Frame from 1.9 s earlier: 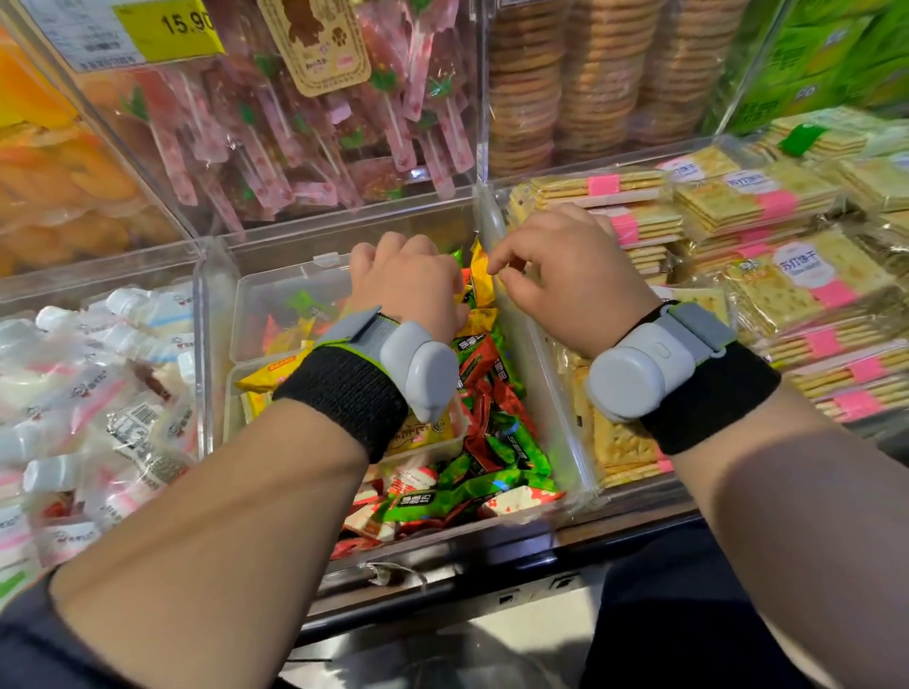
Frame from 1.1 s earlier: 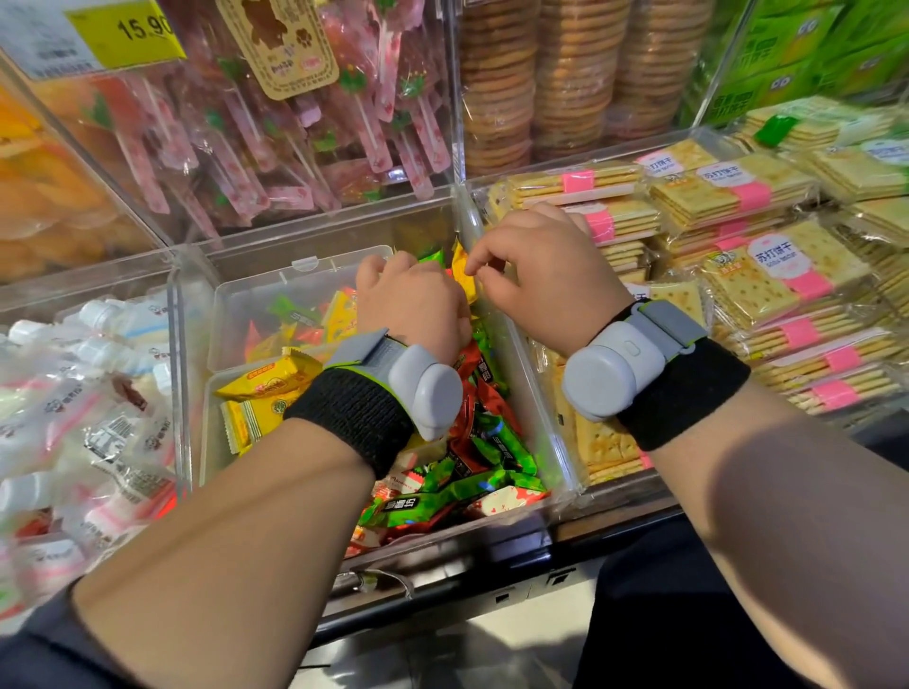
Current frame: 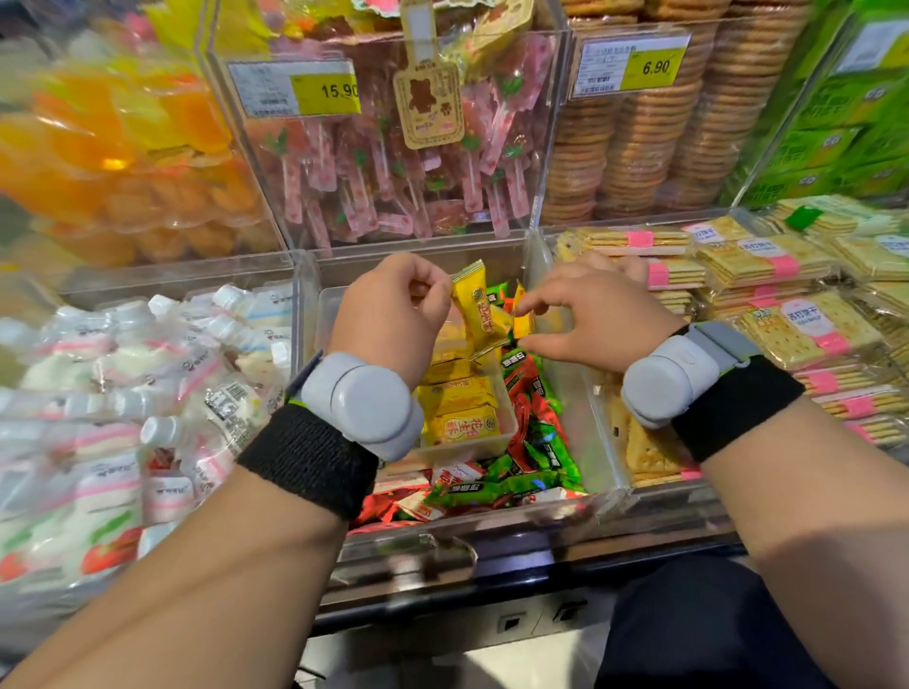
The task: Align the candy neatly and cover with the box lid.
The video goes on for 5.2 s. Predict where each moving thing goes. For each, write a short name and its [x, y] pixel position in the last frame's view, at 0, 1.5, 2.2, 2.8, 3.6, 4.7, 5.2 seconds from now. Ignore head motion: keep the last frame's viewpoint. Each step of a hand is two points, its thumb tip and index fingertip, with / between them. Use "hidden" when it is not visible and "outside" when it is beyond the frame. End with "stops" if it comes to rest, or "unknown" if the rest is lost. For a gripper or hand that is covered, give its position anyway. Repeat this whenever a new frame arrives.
yellow wrapped candy: hidden hidden hidden hidden hidden [440, 317] [423, 341]
left hand: [442, 278]/[447, 288] [413, 362]/[400, 365] [475, 323]/[464, 314] [526, 329]/[511, 315] [514, 296]/[504, 295] [411, 292]/[412, 303] [399, 336]/[403, 344]
right hand: [510, 339]/[509, 313] [465, 339]/[471, 326] [525, 298]/[522, 296] [545, 287]/[537, 287] [549, 286]/[540, 288] [454, 340]/[451, 301] [450, 359]/[437, 340]

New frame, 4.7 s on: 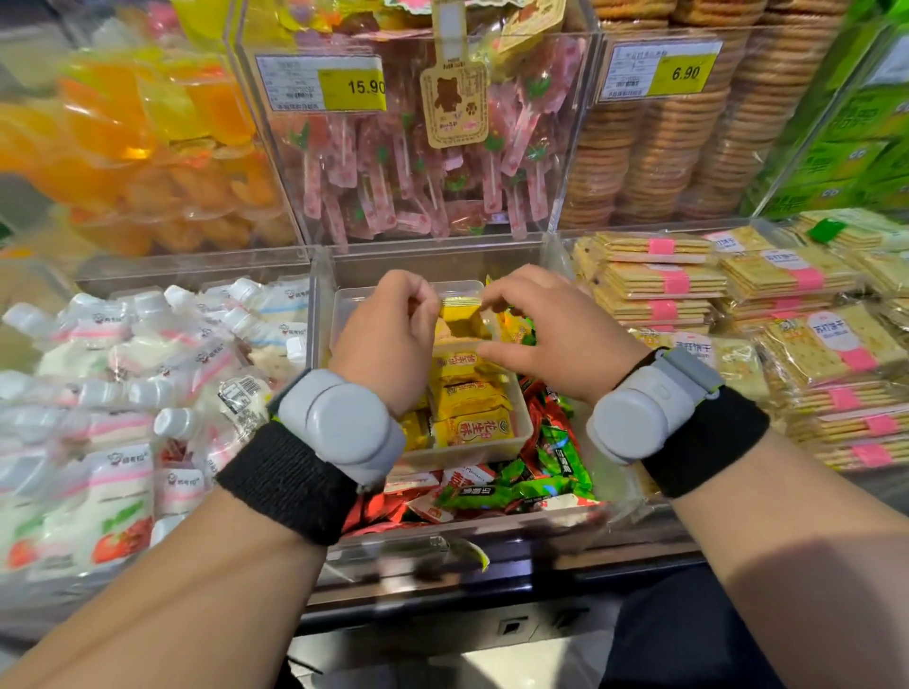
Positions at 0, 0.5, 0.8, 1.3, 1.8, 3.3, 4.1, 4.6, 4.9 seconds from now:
yellow wrapped candy: [460, 318] [443, 342] [462, 396] [466, 402] [471, 408] hidden hidden [477, 416] [477, 416]
yellow wrapped candy: hidden hidden hidden hidden hidden hidden [547, 299] [508, 305] [469, 337]
left hand: [432, 293]/[433, 303] [418, 336]/[422, 344] [416, 357]/[432, 338] [460, 395]/[460, 388] [465, 396]/[462, 391] [521, 339]/[504, 330] [545, 325]/[512, 308] [503, 332]/[478, 313] [459, 347]/[448, 326]
right hand: [474, 342]/[471, 303] [468, 361]/[456, 342] [471, 380]/[448, 374] [469, 395]/[471, 396] [472, 396]/[474, 396] [584, 312]/[572, 312] [587, 313]/[573, 314] [585, 316]/[570, 313] [574, 317]/[563, 313]

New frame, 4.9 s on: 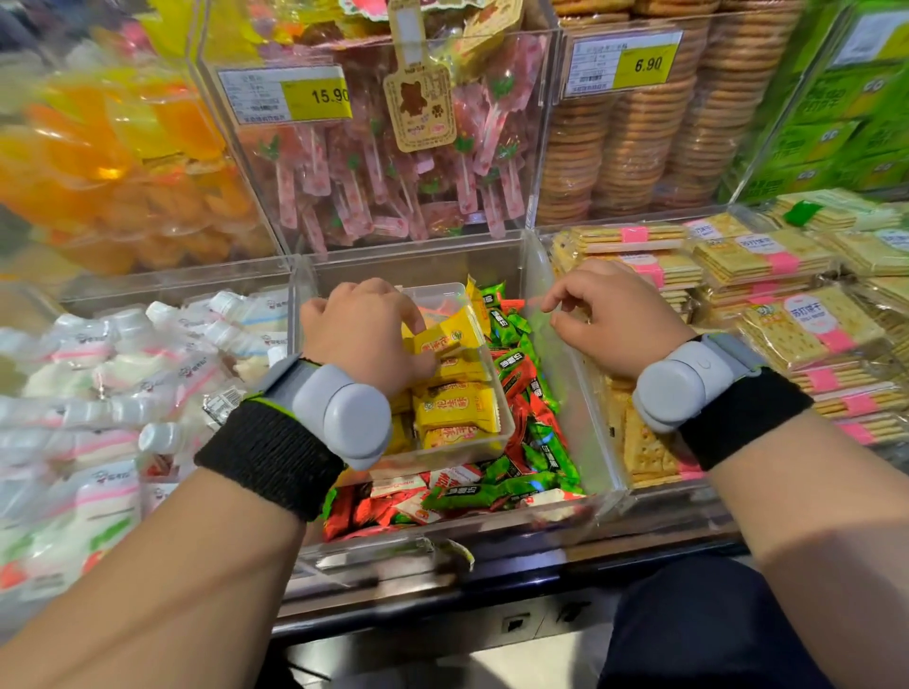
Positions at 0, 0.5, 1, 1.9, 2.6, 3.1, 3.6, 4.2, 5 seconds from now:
yellow wrapped candy: [446, 338] [431, 382] [424, 393] [426, 395] [426, 397] [426, 397] [426, 397] [426, 397] hidden
yellow wrapped candy: [477, 303] [477, 303] [477, 303] [477, 303] [471, 295] [471, 293] [467, 274] [405, 284] [333, 390]
left hand: [436, 349]/[425, 328] [423, 389]/[411, 369] [423, 398]/[408, 378] [430, 400]/[413, 380] [387, 345]/[389, 317] [382, 368]/[401, 369] [358, 381]/[389, 338] [342, 392]/[380, 353] [284, 384]/[318, 356]
right hand: [549, 313]/[539, 309] [503, 330]/[491, 325] [447, 386]/[446, 386] [454, 390]/[458, 391] [483, 298]/[470, 274] [461, 308]/[467, 290] [468, 280]/[461, 239] [402, 304]/[395, 258] [301, 409]/[325, 371]

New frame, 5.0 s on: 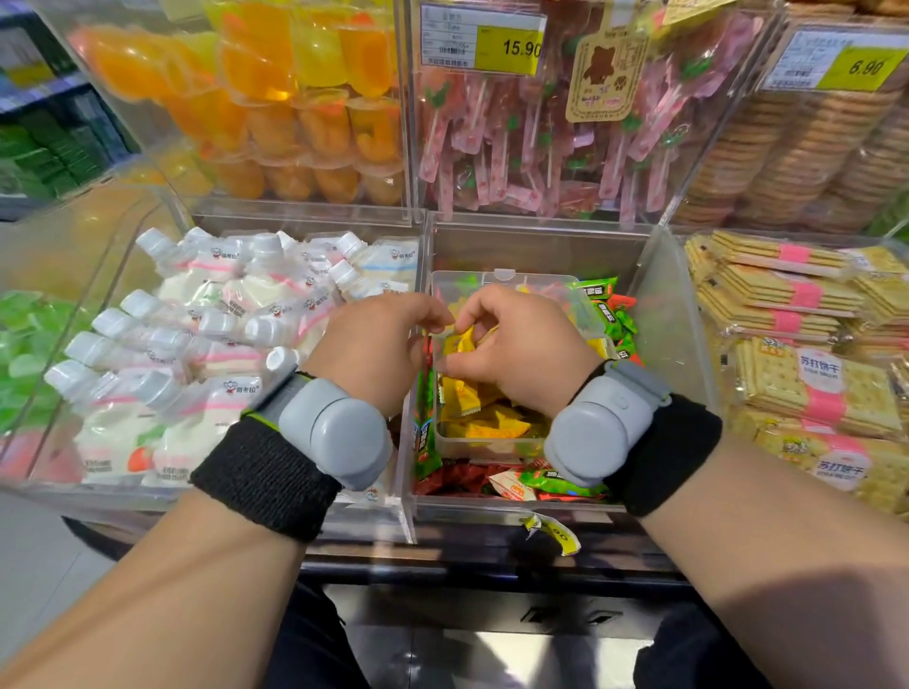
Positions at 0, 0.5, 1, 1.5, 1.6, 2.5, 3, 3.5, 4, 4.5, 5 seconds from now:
clear plastic box with hinged lid: [504, 398] [504, 398] [504, 398] [504, 398] [504, 398] [504, 398] [504, 398] [522, 390] [529, 387] [547, 396] [546, 387]
yellow wrapped candy: hidden hidden hidden [547, 381] [544, 382] [568, 387] stops
yellow wrapped candy: [459, 349] [453, 365] [458, 360] [491, 375] [491, 376] [495, 382] hidden hidden hidden hidden hidden
left hand: [416, 334]/[451, 314] [420, 339]/[452, 315] [440, 348]/[460, 315] [479, 374]/[471, 339] [482, 376]/[472, 345] [496, 371]/[474, 329] [568, 404]/[557, 333] [564, 411]/[557, 339] [564, 424]/[561, 327] [527, 336]/[490, 278] [534, 383]/[511, 315]
right hand: [430, 362]/[456, 329] [429, 390]/[445, 354] [446, 375]/[445, 337] [530, 375]/[525, 338] [530, 377]/[525, 340] [581, 318]/[567, 305] [594, 322]/[595, 300] [584, 327]/[590, 311] [601, 308]/[602, 290] [670, 340]/[632, 307] [590, 388]/[613, 322]

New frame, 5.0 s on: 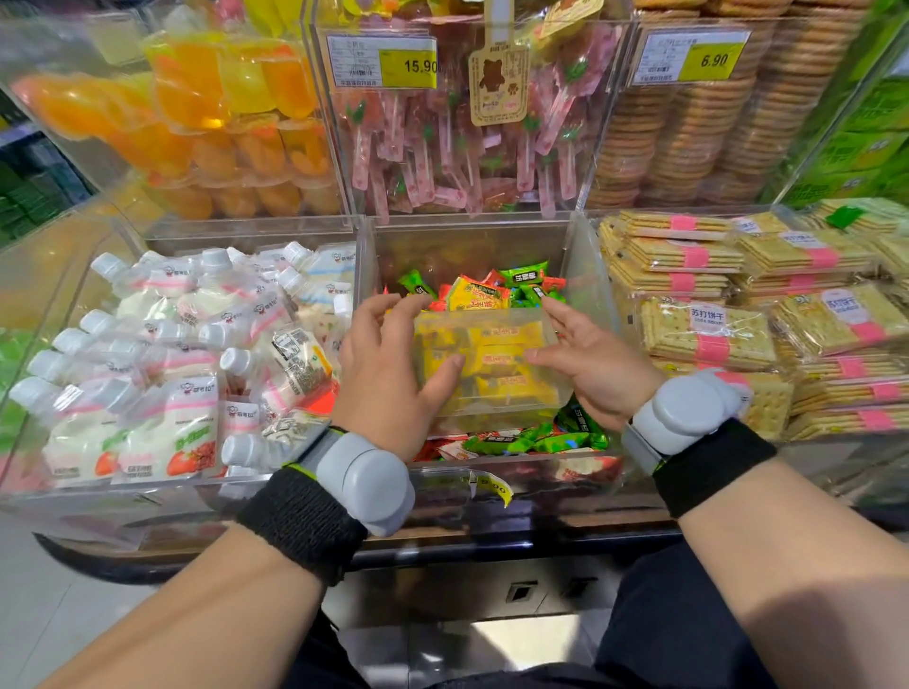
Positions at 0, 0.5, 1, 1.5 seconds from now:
left hand: [458, 354]/[433, 297] [475, 383]/[417, 303] [482, 379]/[414, 301] [483, 385]/[411, 307]
right hand: [518, 358]/[538, 300] [504, 376]/[503, 344] [518, 365]/[515, 337] [517, 369]/[516, 340]

